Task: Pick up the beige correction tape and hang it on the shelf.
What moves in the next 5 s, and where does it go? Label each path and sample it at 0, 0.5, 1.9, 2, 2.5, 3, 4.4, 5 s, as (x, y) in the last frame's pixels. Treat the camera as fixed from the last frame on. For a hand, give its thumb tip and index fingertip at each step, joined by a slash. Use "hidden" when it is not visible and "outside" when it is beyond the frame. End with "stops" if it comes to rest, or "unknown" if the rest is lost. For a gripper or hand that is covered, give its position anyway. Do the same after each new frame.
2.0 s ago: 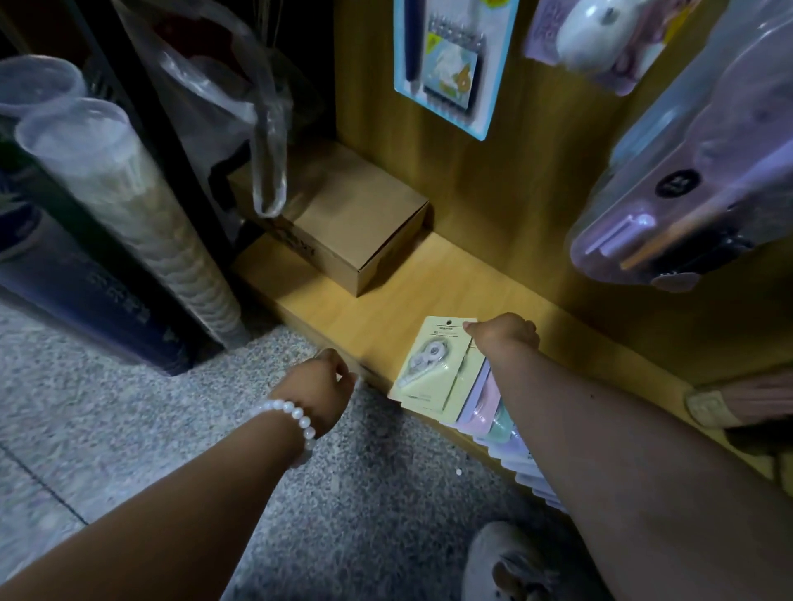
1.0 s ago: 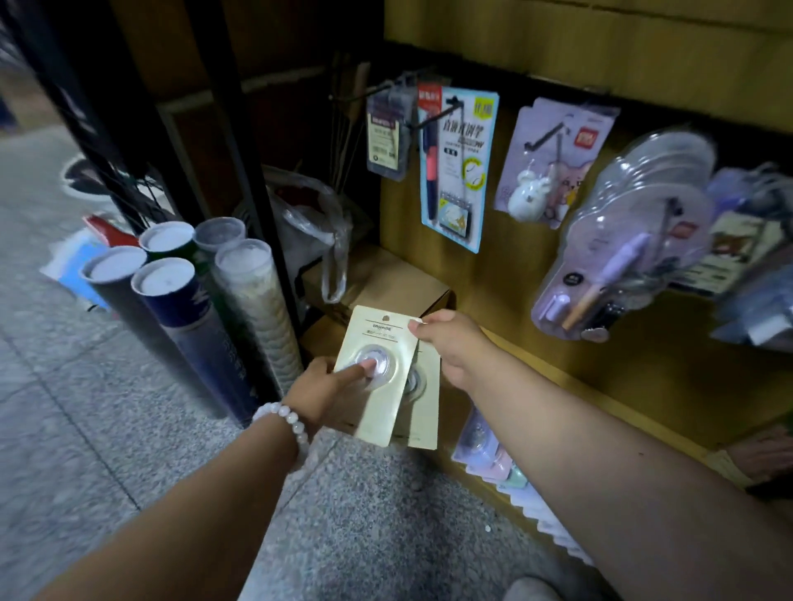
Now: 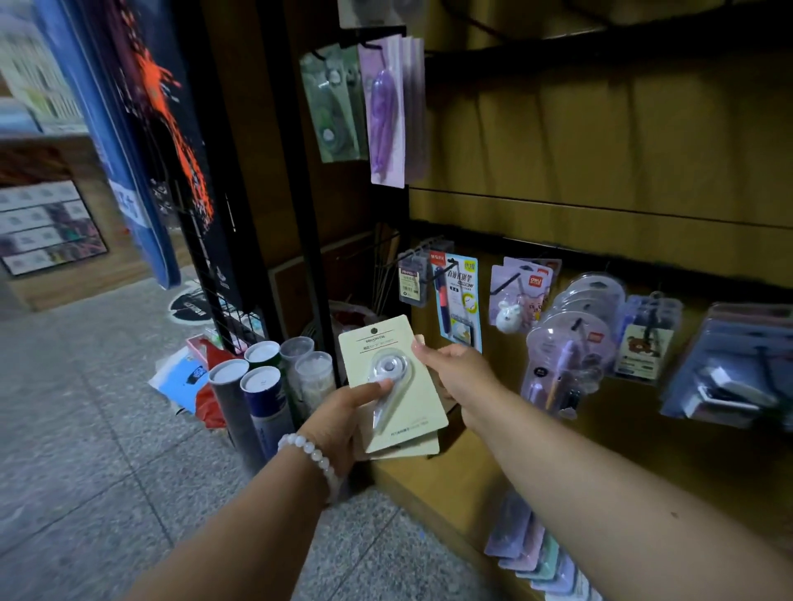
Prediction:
beige correction tape pack: (392, 382) (408, 293) (469, 44) (470, 56) (489, 31) (489, 31) hidden hidden
beige correction tape pack: (409, 444) (384, 383) (395, 292) (396, 289) (392, 298) (433, 141) (468, 87) (469, 106)
left hand: (395, 387)/(399, 387) (371, 348)/(376, 368) (376, 256)/(396, 277) (373, 254)/(394, 275) (375, 267)/(392, 289) (349, 285)/(357, 312) (372, 329)/(370, 356) (405, 458)/(391, 479)
right hand: (412, 342)/(426, 362) (428, 290)/(438, 309) (496, 69)/(499, 84) (490, 87)/(507, 104) (396, 276)/(396, 287) (442, 106)/(443, 115) (462, 122)/(485, 121) (476, 449)/(500, 462)

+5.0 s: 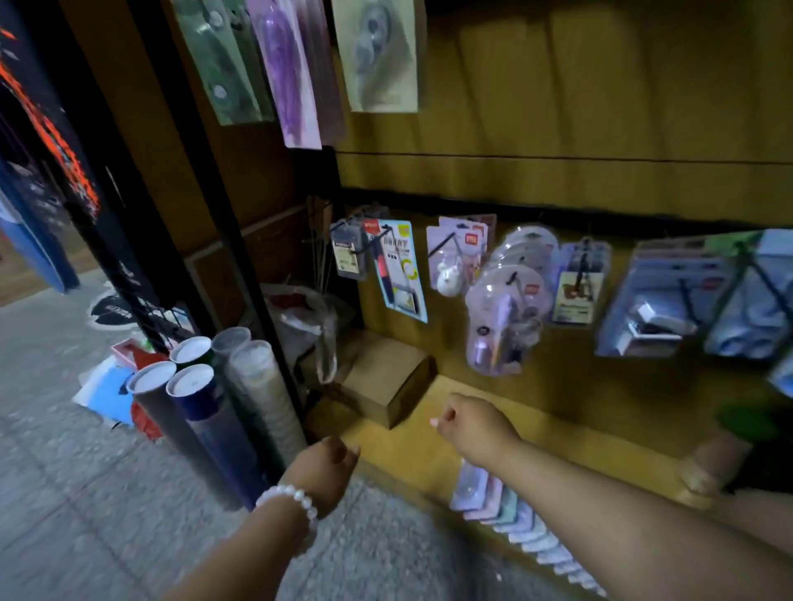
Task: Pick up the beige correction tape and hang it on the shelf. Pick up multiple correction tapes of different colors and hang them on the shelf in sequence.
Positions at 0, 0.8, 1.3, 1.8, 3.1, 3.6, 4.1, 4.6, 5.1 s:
lavender correction tape pack: (470, 486) (470, 486) (469, 478) (435, 473) (428, 487) (372, 482) (364, 445) (361, 446) (321, 394)
pink correction tape pack: (491, 498) (491, 498) (491, 496) (464, 486) (459, 505) (404, 496) (404, 509) (404, 531) (382, 470)
mint green correction tape pack: (507, 507) (507, 507) (507, 507) (507, 507) (488, 479) (445, 458) (397, 480) (400, 457) (366, 396)
lavender correction tape pack: (522, 518) (522, 518) (522, 518) (522, 518) (520, 507) (483, 479) (448, 496) (459, 470) (431, 404)
left hand: (357, 440)/(346, 463) (408, 478)/(400, 494) (419, 479)/(411, 494) (421, 463)/(398, 466) (439, 478)/(440, 482) (390, 466)/(383, 478) (376, 448)/(389, 468) (406, 453)/(420, 453) (372, 393)/(384, 394)
right hand: (429, 418)/(453, 427) (489, 437)/(508, 458) (482, 442)/(507, 447) (452, 444)/(461, 438) (502, 451)/(530, 453) (463, 425)/(475, 422) (419, 430)/(428, 428) (410, 393)/(415, 407) (400, 377)/(399, 371)

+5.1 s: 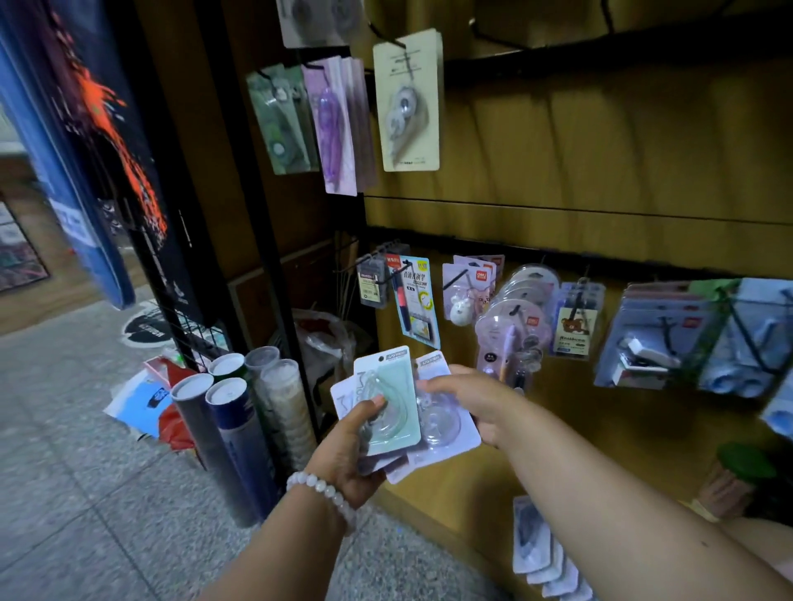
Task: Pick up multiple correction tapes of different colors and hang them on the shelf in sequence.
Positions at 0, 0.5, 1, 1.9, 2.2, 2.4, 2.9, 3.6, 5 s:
lavender correction tape pack: (346, 403) (324, 335) (327, 291) (341, 287) (358, 304) (367, 318) (389, 303) (393, 306) (439, 271)
pink correction tape pack: (396, 471) (399, 395) (401, 359) (419, 351) (412, 383) (416, 371) (434, 342) (434, 345) (403, 346)
mint green correction tape pack: (387, 401) (367, 338) (373, 293) (390, 289) (409, 313) (425, 300) (486, 99) (469, 85) (531, 35)
lavender correction tape pack: (441, 414) (445, 268) (464, 89) (496, 87) (496, 87) (496, 87) (496, 87) (496, 87) hidden
left hand: (390, 402)/(400, 405) (375, 341)/(390, 343) (387, 308)/(399, 305) (396, 292)/(405, 303) (391, 294)/(414, 316) (379, 294)/(410, 308) (389, 279)/(408, 303) (391, 283)/(407, 311) (394, 306)/(418, 324)
right hand: (415, 391)/(414, 386) (438, 275)/(449, 259) (455, 91)/(476, 81) (407, 245)/(444, 271) (409, 312)/(415, 323) (425, 297)/(427, 311) (490, 103)/(499, 116) (477, 74)/(491, 94) (441, 263)/(450, 279)

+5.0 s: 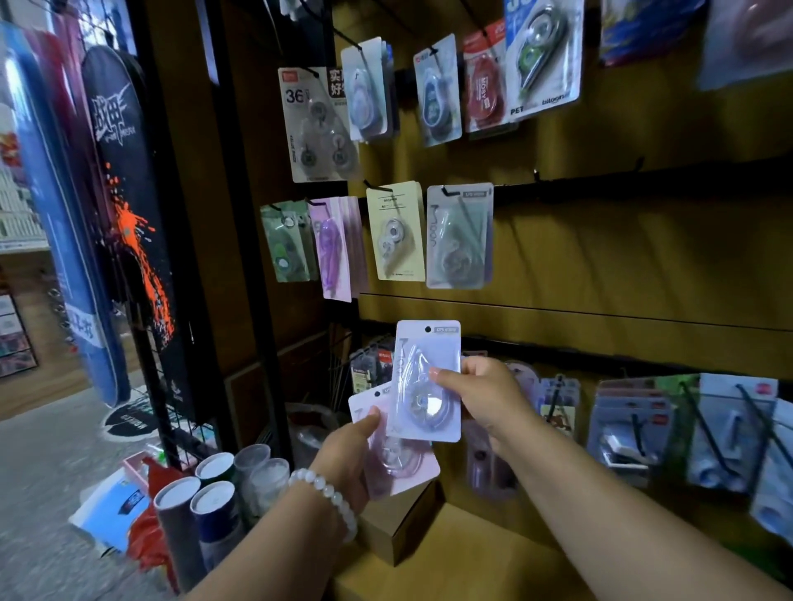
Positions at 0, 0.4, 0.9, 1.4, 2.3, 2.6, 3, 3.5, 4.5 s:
lavender correction tape pack: (425, 380) (439, 239) (447, 239) (455, 237) (456, 237) hidden hidden hidden hidden
pink correction tape pack: (394, 450) (399, 433) (397, 435) (403, 437) (436, 341) (443, 237) (444, 236) (454, 239) (451, 236)
left hand: (385, 410)/(408, 426) (389, 404)/(406, 424) (389, 407)/(406, 425) (392, 407)/(406, 428) (381, 417)/(381, 436) (384, 428)/(381, 442) (386, 429)/(379, 443) (392, 435)/(385, 447) (438, 548)/(429, 554)
right hand: (427, 371)/(436, 383) (442, 232)/(444, 238) (448, 224)/(457, 238) (459, 276)/(488, 273) (434, 346)/(443, 355) (440, 242)/(454, 255) (441, 236)/(447, 246) (449, 254)/(464, 266) (476, 508)/(502, 534)

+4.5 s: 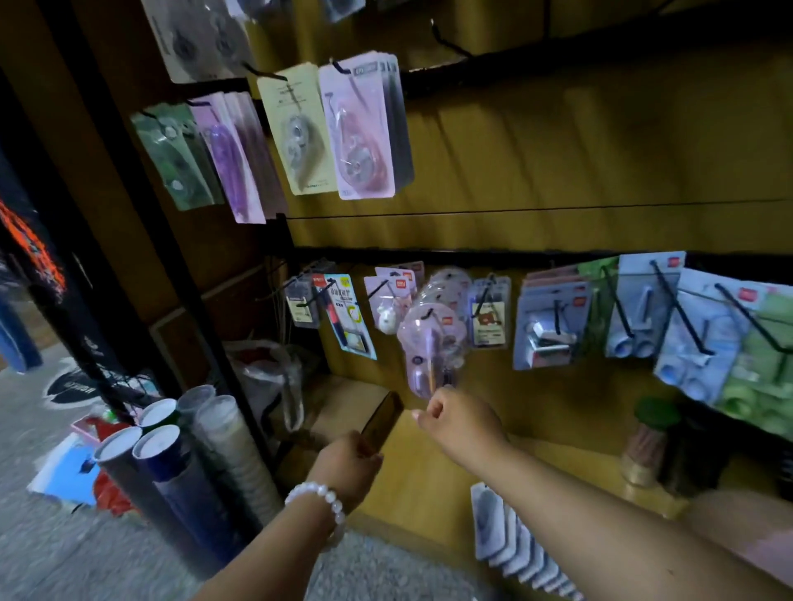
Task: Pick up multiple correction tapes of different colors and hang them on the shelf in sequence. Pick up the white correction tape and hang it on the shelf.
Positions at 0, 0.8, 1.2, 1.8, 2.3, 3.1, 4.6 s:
white pack of blue correction tape: (487, 522) (487, 522) (488, 517) (482, 511) (490, 501) (442, 474) (431, 234)
white pack of orange correction tape: (507, 537) (507, 537) (509, 543) (509, 545) (515, 537) (459, 534) (387, 381)
left hand: (381, 448)/(373, 455) (435, 505)/(430, 513) (433, 514)/(430, 526) (429, 519)/(426, 529) (428, 519)/(425, 530) (428, 471)/(444, 485) (384, 360)/(392, 371)
right hand: (412, 408)/(435, 426) (501, 472)/(520, 495) (495, 469)/(519, 487) (495, 474)/(506, 478) (504, 482)/(521, 493) (458, 455)/(468, 452) (428, 222)/(429, 228)

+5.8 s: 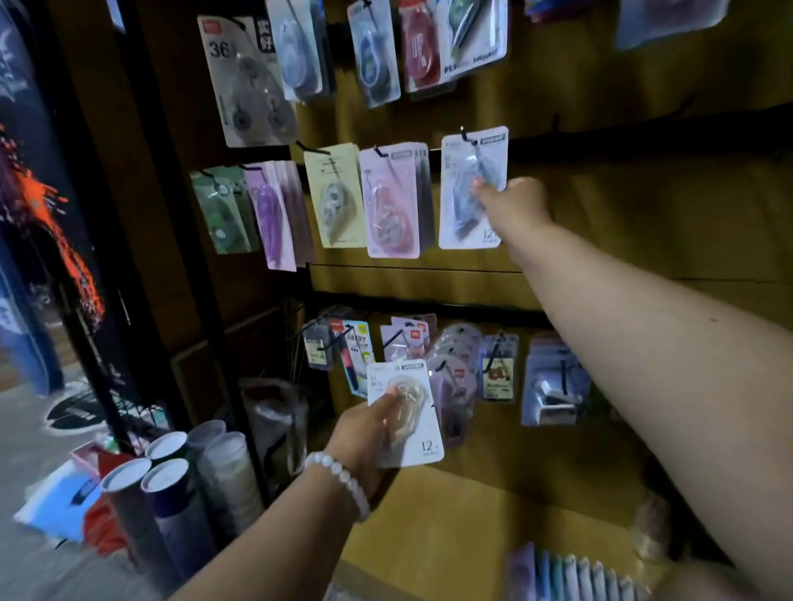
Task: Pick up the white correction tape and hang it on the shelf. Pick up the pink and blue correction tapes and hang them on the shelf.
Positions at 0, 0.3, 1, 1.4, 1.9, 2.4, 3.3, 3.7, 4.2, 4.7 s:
white pack of orange correction tape: (405, 413) (405, 416) (434, 377) (472, 195) (463, 186) (469, 191) (473, 189) (473, 189) hidden hidden
left hand: (399, 393)/(409, 402) (402, 394)/(410, 403) (391, 388)/(405, 418) (391, 415)/(388, 424) (390, 417)/(383, 436) (386, 418)/(378, 436) (452, 487)/(445, 504) (468, 528)/(457, 540) (478, 553)/(469, 565) (477, 567)/(470, 581)
right hand: (467, 175)/(479, 192) (466, 260)/(488, 260) (431, 367)/(447, 385) (480, 181)/(485, 202) (472, 173)/(478, 195) (474, 179)/(479, 199) (487, 458)/(510, 477) (535, 507)/(557, 528) (540, 563)/(558, 589) (539, 558)/(555, 572)

